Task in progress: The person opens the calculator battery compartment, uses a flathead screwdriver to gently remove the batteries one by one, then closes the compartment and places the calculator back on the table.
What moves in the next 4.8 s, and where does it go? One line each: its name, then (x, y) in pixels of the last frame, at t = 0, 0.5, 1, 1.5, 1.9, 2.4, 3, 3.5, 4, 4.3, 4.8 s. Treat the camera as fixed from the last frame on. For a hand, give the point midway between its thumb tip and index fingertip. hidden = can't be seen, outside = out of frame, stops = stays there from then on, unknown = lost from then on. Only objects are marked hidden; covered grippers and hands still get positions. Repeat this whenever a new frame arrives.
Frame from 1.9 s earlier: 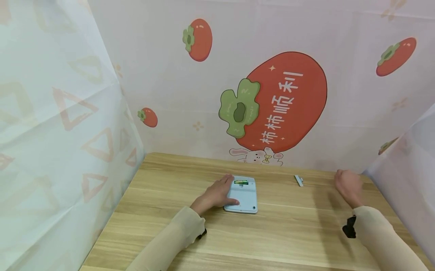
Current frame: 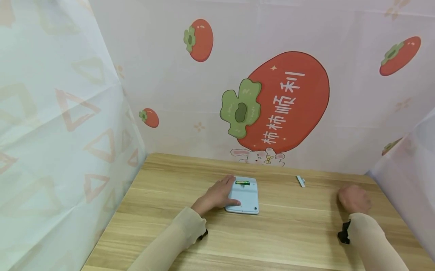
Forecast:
right hand: (349, 193) (347, 195) (345, 195) (347, 193) (347, 191) (342, 188) (338, 181) (326, 176) (316, 173) (312, 175) (303, 174)

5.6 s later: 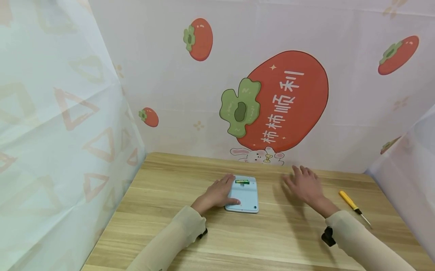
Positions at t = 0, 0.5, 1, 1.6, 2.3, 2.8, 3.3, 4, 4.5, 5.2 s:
right hand: (287, 172) (278, 174) (270, 177) (260, 179) (248, 182) (243, 183) (239, 183) stops

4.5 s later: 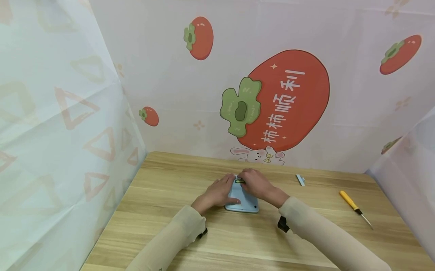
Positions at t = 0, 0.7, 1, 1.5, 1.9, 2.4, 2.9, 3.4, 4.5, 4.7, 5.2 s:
green and gold battery: (240, 181) (240, 181) (240, 182) (240, 181) (239, 181) (239, 181) (241, 179) (242, 173) (248, 175) (250, 176) (258, 177)
right hand: (236, 182) (237, 183) (237, 183) (237, 183) (236, 182) (238, 183) (240, 179) (238, 175) (245, 173) (247, 173) (255, 175)

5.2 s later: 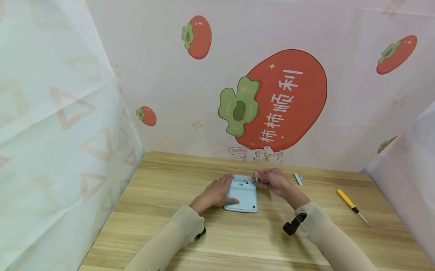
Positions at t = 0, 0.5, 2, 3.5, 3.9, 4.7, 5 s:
green and gold battery: (256, 177) (266, 179) (288, 183) (314, 189) (320, 188) stops
right hand: (253, 174) (262, 176) (285, 182) (310, 190) (320, 191) (324, 193) (324, 194)

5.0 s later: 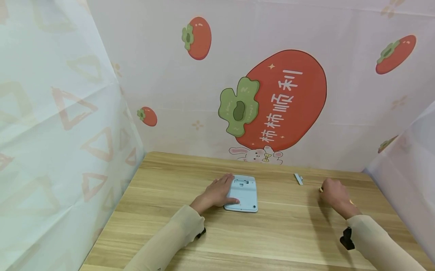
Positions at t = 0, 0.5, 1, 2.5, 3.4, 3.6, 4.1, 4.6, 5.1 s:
right hand: (324, 193) (324, 194) (324, 194) (307, 185) (300, 183) (299, 183) (298, 183) stops

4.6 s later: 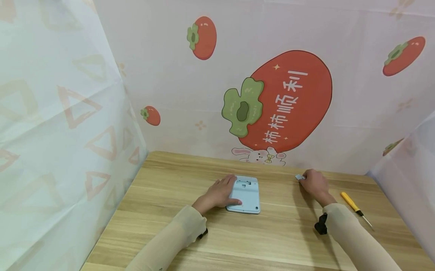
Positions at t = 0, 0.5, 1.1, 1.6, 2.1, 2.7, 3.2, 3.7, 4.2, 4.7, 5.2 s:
light blue battery cover: (300, 178) (299, 178) (297, 179) (296, 180) (294, 180) (295, 180) (294, 179) (293, 177) (286, 176) (280, 175) (273, 175)
right hand: (301, 181) (300, 181) (297, 182) (295, 183) (294, 184) (292, 182) (292, 180) (291, 179) (283, 176) (277, 176) (269, 177)

